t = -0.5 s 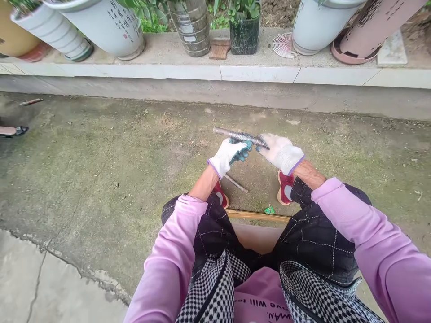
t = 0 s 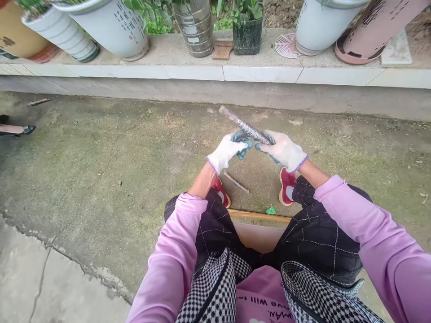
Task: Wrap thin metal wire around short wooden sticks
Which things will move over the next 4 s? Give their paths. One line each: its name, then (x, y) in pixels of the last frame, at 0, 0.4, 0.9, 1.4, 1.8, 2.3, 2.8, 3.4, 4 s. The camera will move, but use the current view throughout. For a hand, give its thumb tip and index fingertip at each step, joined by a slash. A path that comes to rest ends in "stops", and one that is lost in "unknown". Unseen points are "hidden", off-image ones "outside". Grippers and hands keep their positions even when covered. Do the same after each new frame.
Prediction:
wooden stick wrapped with silver wire: (246, 127) (249, 129) (253, 132) (263, 149) (250, 123) (255, 160) (257, 140) (254, 164) (258, 150)
left hand: (254, 146)/(251, 140) (247, 158)/(249, 160) (251, 159)/(253, 159) (248, 157)/(247, 160) (255, 148)/(260, 147) (243, 152)/(244, 150) (256, 155)/(257, 151) (247, 153)/(252, 155) (242, 149)/(247, 151)

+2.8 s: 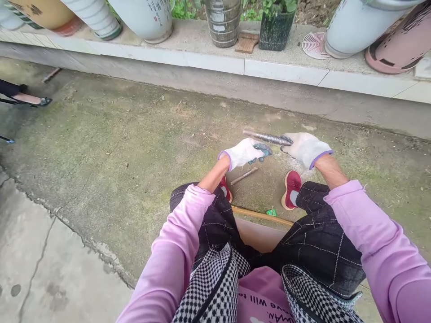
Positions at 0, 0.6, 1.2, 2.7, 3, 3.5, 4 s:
wooden stick wrapped with silver wire: (269, 138) (265, 162) (269, 149) (261, 129) (264, 125) (268, 121) (275, 114)
left hand: (268, 153)/(270, 150) (258, 150)/(263, 153) (254, 146)/(258, 148) (269, 141)/(264, 136) (270, 141)/(265, 136) (274, 147)/(266, 146) (263, 134)/(267, 138)
right hand: (283, 149)/(284, 148) (277, 175)/(278, 170) (282, 156)/(281, 156) (270, 146)/(271, 140) (269, 140)/(273, 144) (268, 133)/(276, 138) (276, 128)/(278, 134)

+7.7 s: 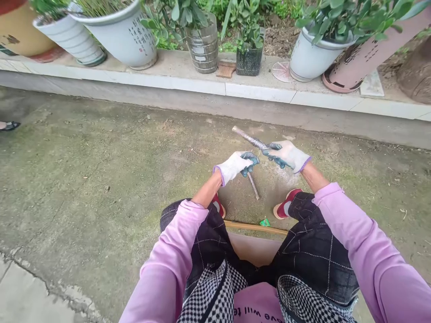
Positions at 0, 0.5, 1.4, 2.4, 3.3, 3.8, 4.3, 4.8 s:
wooden stick wrapped with silver wire: (255, 143) (244, 142) (243, 145) (258, 133) (257, 139) (259, 166) (258, 147) (260, 150)
short bare wooden stick: (253, 185) (253, 185) (253, 185) (253, 185) (253, 185) (248, 177) (243, 179) (243, 174)
left hand: (253, 163)/(256, 162) (256, 159)/(251, 153) (252, 147)/(247, 148) (261, 154)/(255, 153) (257, 160)/(254, 161) (252, 165)/(248, 166) (253, 159)/(250, 158) (251, 161)/(253, 161)
right hand: (255, 153)/(266, 155) (248, 157)/(258, 158) (248, 158)/(253, 160) (258, 150)/(260, 147) (262, 155)/(267, 151) (271, 172)/(274, 171) (265, 166)/(267, 161) (269, 159)/(270, 158)

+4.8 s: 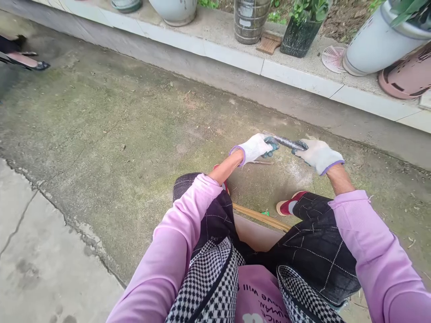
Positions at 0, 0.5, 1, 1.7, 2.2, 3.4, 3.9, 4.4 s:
wooden stick wrapped with silver wire: (286, 143) (280, 158) (286, 131) (276, 156) (278, 155) (273, 173) (291, 134) (283, 146)
short bare wooden stick: (260, 162) hidden hidden hidden hidden hidden (244, 142) (255, 148)
left hand: (274, 151)/(276, 151) (270, 147)/(272, 148) (277, 154)/(284, 155) (266, 146)/(267, 150) (268, 152)/(268, 157) unknown
right hand: (292, 154)/(293, 153) (290, 172)/(288, 167) (289, 147)/(294, 145) (283, 171)/(284, 167) (284, 159)/(285, 160) (288, 184)/(289, 181) (294, 153)/(292, 149) (290, 159)/(295, 157)

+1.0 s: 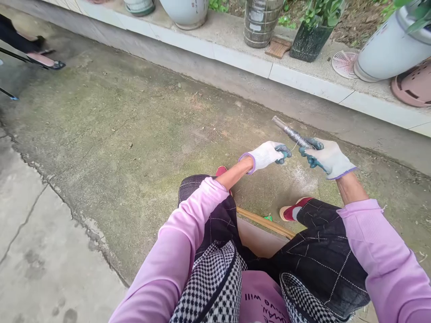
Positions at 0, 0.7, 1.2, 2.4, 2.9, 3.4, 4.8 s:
wooden stick wrapped with silver wire: (294, 135) (282, 160) (284, 159) (278, 177) (299, 139) (290, 150) (278, 176)
short bare wooden stick: hidden hidden hidden hidden (252, 145) (269, 153) (268, 175)
left hand: (283, 158)/(290, 159) (272, 149)/(273, 153) (275, 156)/(274, 161) unknown
right hand: (296, 151)/(301, 150) (289, 176)/(290, 172) (290, 163)/(291, 164) (293, 190)/(295, 186) (302, 158)/(299, 154) (296, 164)/(301, 162) (295, 185)/(298, 182)

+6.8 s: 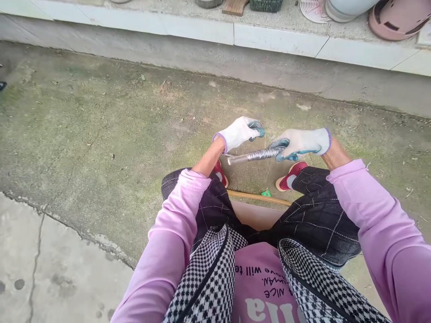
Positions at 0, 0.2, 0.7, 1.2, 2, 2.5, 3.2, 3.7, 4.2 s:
wooden stick wrapped with silver wire: (259, 155) (270, 143) (270, 113) (269, 129) (260, 147) (272, 127) (273, 126) (263, 148) (267, 109)
short bare wooden stick: (228, 155) (228, 155) (228, 155) (228, 155) (228, 155) (228, 155) (240, 154) (238, 156) (236, 158)
right hand: (275, 162)/(278, 156) (279, 149)/(281, 147) (274, 136)/(276, 130) (277, 137)/(277, 135) (272, 159)/(278, 152) (275, 137)/(276, 135) (279, 135)/(283, 133) (278, 161)/(282, 155) (270, 129)/(277, 126)

